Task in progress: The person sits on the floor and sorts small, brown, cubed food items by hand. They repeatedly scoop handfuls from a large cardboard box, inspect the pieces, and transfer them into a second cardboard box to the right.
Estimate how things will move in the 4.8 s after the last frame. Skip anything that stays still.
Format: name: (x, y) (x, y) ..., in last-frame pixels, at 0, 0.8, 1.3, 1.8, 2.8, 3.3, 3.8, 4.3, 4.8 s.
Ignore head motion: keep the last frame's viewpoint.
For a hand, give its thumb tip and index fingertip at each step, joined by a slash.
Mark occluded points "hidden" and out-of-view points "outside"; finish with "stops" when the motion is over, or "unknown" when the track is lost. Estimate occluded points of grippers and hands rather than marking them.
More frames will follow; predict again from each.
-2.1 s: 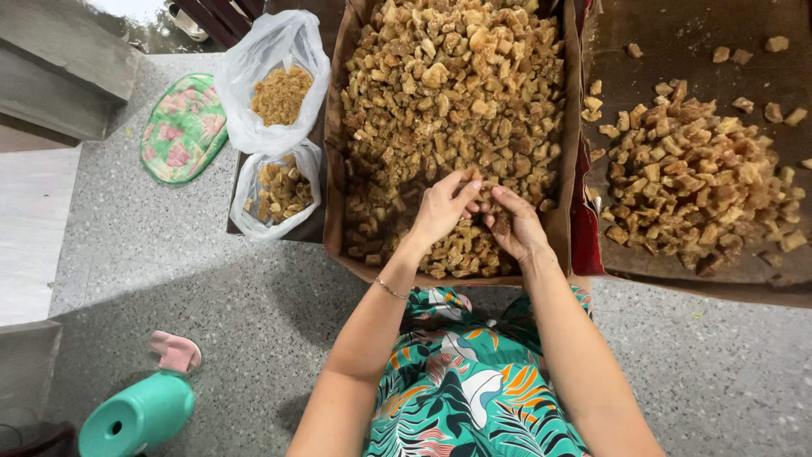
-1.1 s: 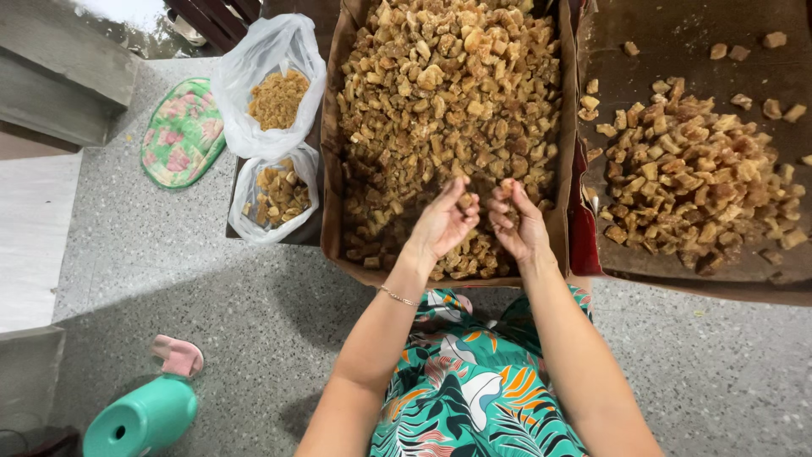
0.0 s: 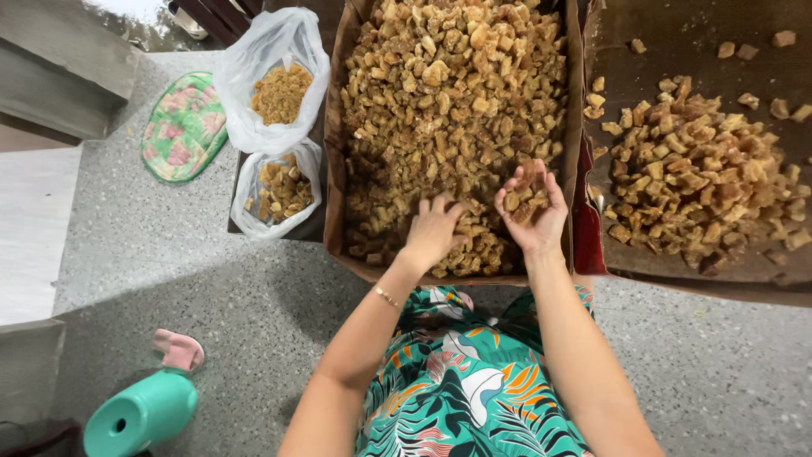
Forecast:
handful of brown food cubes: (527, 199) (509, 203) (505, 212) (513, 205) (531, 201) (526, 204) (518, 201) (517, 198) (525, 204)
single brown food cube: hidden (475, 190) (497, 166) hidden hidden hidden hidden hidden hidden
single brown food cube: hidden hidden hidden hidden hidden (489, 195) (486, 185) (265, 192) hidden
left hand: (466, 241)/(464, 206) (466, 196)/(479, 181) (486, 173)/(501, 168) (302, 174)/(296, 163) (462, 216)/(465, 205) (478, 200)/(482, 185) (476, 190)/(480, 177) (264, 188)/(258, 184) (435, 215)/(436, 202)
right hand: (551, 175)/(542, 164) (537, 173)/(508, 168) (526, 175)/(494, 177) (553, 173)/(515, 171) (563, 173)/(540, 175) (565, 176)/(530, 159) (563, 174)/(516, 157) (557, 170)/(519, 162) (561, 176)/(533, 174)

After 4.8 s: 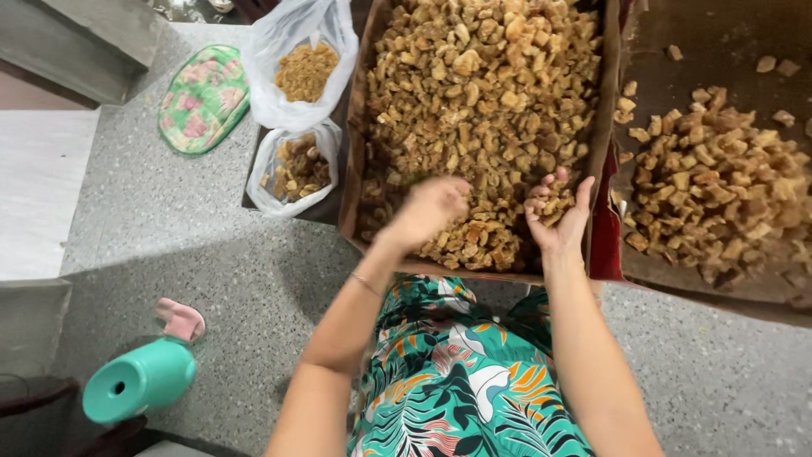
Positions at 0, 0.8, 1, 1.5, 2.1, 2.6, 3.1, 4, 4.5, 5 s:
handful of brown food cubes: (552, 203) (554, 198) (552, 199) (553, 198) (548, 196) (759, 178) hidden hidden hidden hidden
handful of brown food cubes: hidden hidden hidden hidden hidden hidden hidden (512, 206) (532, 186) (516, 185)
left hand: (461, 206)/(463, 192) (489, 209)/(493, 207) (507, 173)/(514, 168) (542, 201)/(539, 177) (526, 175)/(533, 149) (507, 196)/(504, 165) (541, 248)/(550, 206) (513, 219)/(508, 187) (493, 192)/(489, 158) (501, 166)/(500, 157)
right hand: (593, 178)/(564, 173) (608, 176)/(563, 153) (606, 175)/(558, 153) (588, 174)/(559, 160) (578, 172)/(551, 161) outside/(808, 147) (628, 149)/(619, 152) (583, 162)/(563, 162) (561, 174)/(548, 157) (542, 180)/(528, 166)

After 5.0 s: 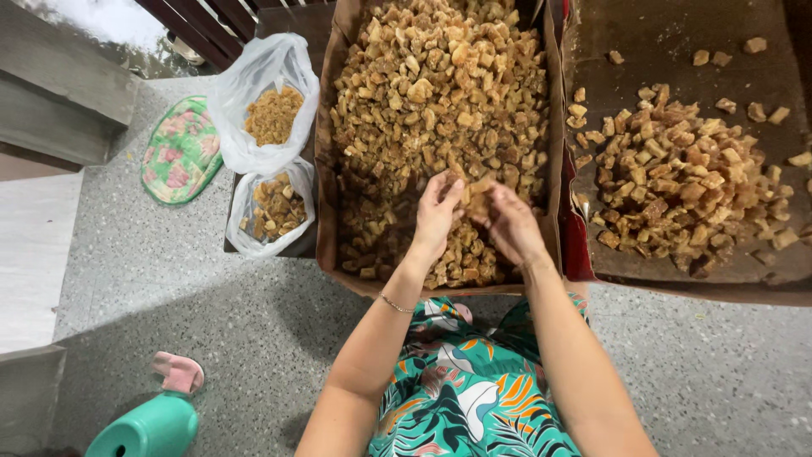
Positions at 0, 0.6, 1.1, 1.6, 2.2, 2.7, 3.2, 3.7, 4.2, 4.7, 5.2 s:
handful of brown food cubes: (476, 199) (476, 204) (491, 207) (477, 200) (488, 207) (491, 211) (484, 210) (496, 205) (489, 214) (513, 208) (510, 204)
left hand: (458, 183)/(458, 175) (461, 187)/(463, 181) (460, 184)/(461, 175) (454, 181)/(439, 168) (466, 187)/(475, 192) (467, 185)/(494, 180) (478, 210)/(476, 190) (474, 200)/(482, 192) (476, 206)/(482, 192) (455, 188)/(468, 184) (453, 179)/(459, 161)
right hand: (497, 192)/(484, 180) (490, 196)/(481, 189) (519, 185)/(511, 201) (487, 199)/(477, 191) (503, 192)/(488, 195) (528, 181)/(500, 190) (487, 200)/(477, 194) (512, 187)/(499, 190) (500, 191)/(483, 193) (529, 188)/(516, 189) (533, 177)/(511, 172)

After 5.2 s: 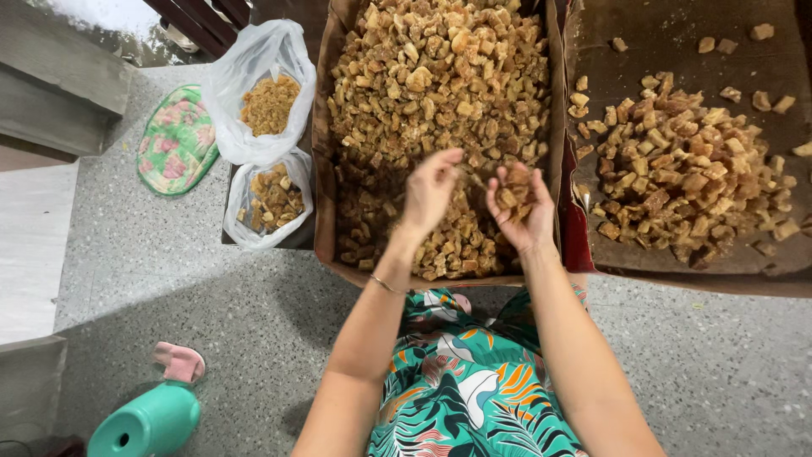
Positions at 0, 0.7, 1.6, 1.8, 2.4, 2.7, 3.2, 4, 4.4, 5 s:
handful of brown food cubes: (514, 194) (494, 202) (490, 205) (491, 206) (491, 210) (494, 212) (491, 209) (509, 197) (602, 161) hidden
left hand: (456, 169)/(462, 150) (463, 199)/(478, 167) (480, 196)/(478, 179) (477, 188)/(483, 179) (477, 189)/(482, 175) (483, 186)/(480, 176) (455, 170)/(468, 168) (474, 184)/(482, 168) (463, 220)/(445, 182) (472, 236)/(456, 174)
right hand: (537, 167)/(515, 161) (515, 174)/(493, 177) (492, 190)/(487, 179) (495, 188)/(486, 181) (491, 189)/(483, 182) (488, 193)/(485, 190) (498, 196)/(488, 188) (539, 171)/(500, 169) (636, 146)/(598, 138) (647, 117)/(640, 128)

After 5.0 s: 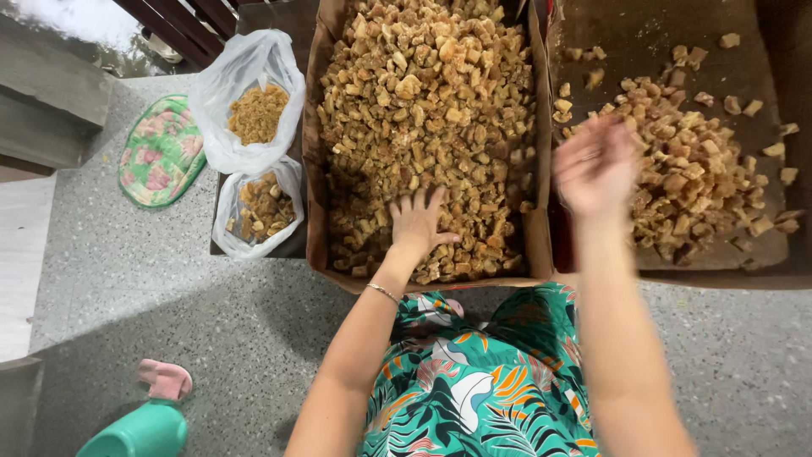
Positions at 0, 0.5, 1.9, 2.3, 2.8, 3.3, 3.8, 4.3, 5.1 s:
handful of brown food cubes: hidden (448, 205) (475, 204) (479, 201) (495, 206) (461, 212) (463, 210) (484, 212) (500, 205)
left hand: (461, 240)/(443, 180) (451, 219)/(454, 197) (453, 205)/(458, 192) (476, 223)/(470, 215) (446, 201)/(445, 206) (440, 190)/(459, 183) (444, 184)/(467, 177) (476, 207)/(480, 198) (449, 198)/(457, 169)
right hand: (622, 120)/(617, 131) (511, 175)/(499, 176) (518, 173)/(467, 170) (528, 174)/(474, 166) (530, 175)/(497, 175) (478, 188)/(461, 191) (486, 186)/(466, 184) (514, 175)/(469, 178) (522, 175)/(505, 176)

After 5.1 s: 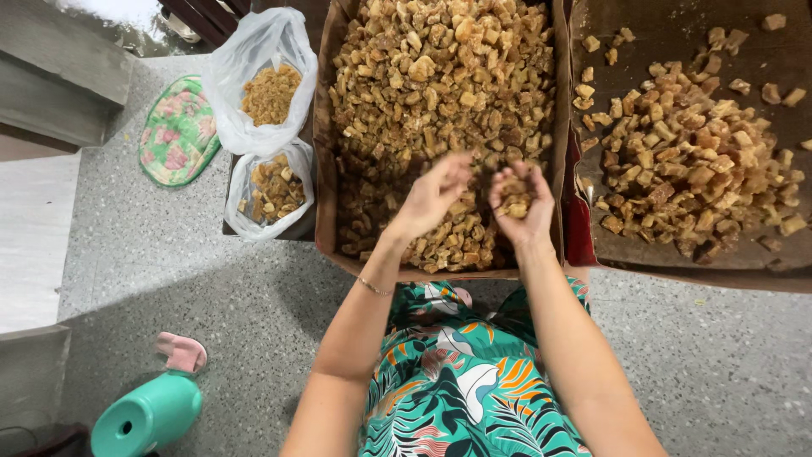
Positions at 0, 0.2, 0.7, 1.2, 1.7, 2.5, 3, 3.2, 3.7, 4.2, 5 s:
handful of brown food cubes: (514, 197) (518, 196) (512, 197) (505, 200) (487, 210) (491, 202) (502, 199) (501, 199) (514, 196) (515, 204) (514, 194)
left hand: (461, 188)/(470, 158) (463, 256)/(459, 219) (464, 252)/(457, 228) (459, 248)/(454, 235) (470, 174)/(467, 179) (453, 176)/(472, 177) (472, 190)/(491, 148) (474, 184)/(481, 143) (468, 236)/(473, 215) (453, 246)/(469, 228) (484, 174)/(495, 148)
right hand: (538, 166)/(521, 166) (541, 169)/(526, 169) (534, 167)/(517, 165) (534, 165)/(506, 159) (498, 175)/(473, 175) (509, 178)/(494, 163) (526, 167)/(499, 163) (527, 169)/(500, 161) (545, 172)/(521, 161) (547, 179)/(518, 166) (543, 167)/(515, 155)

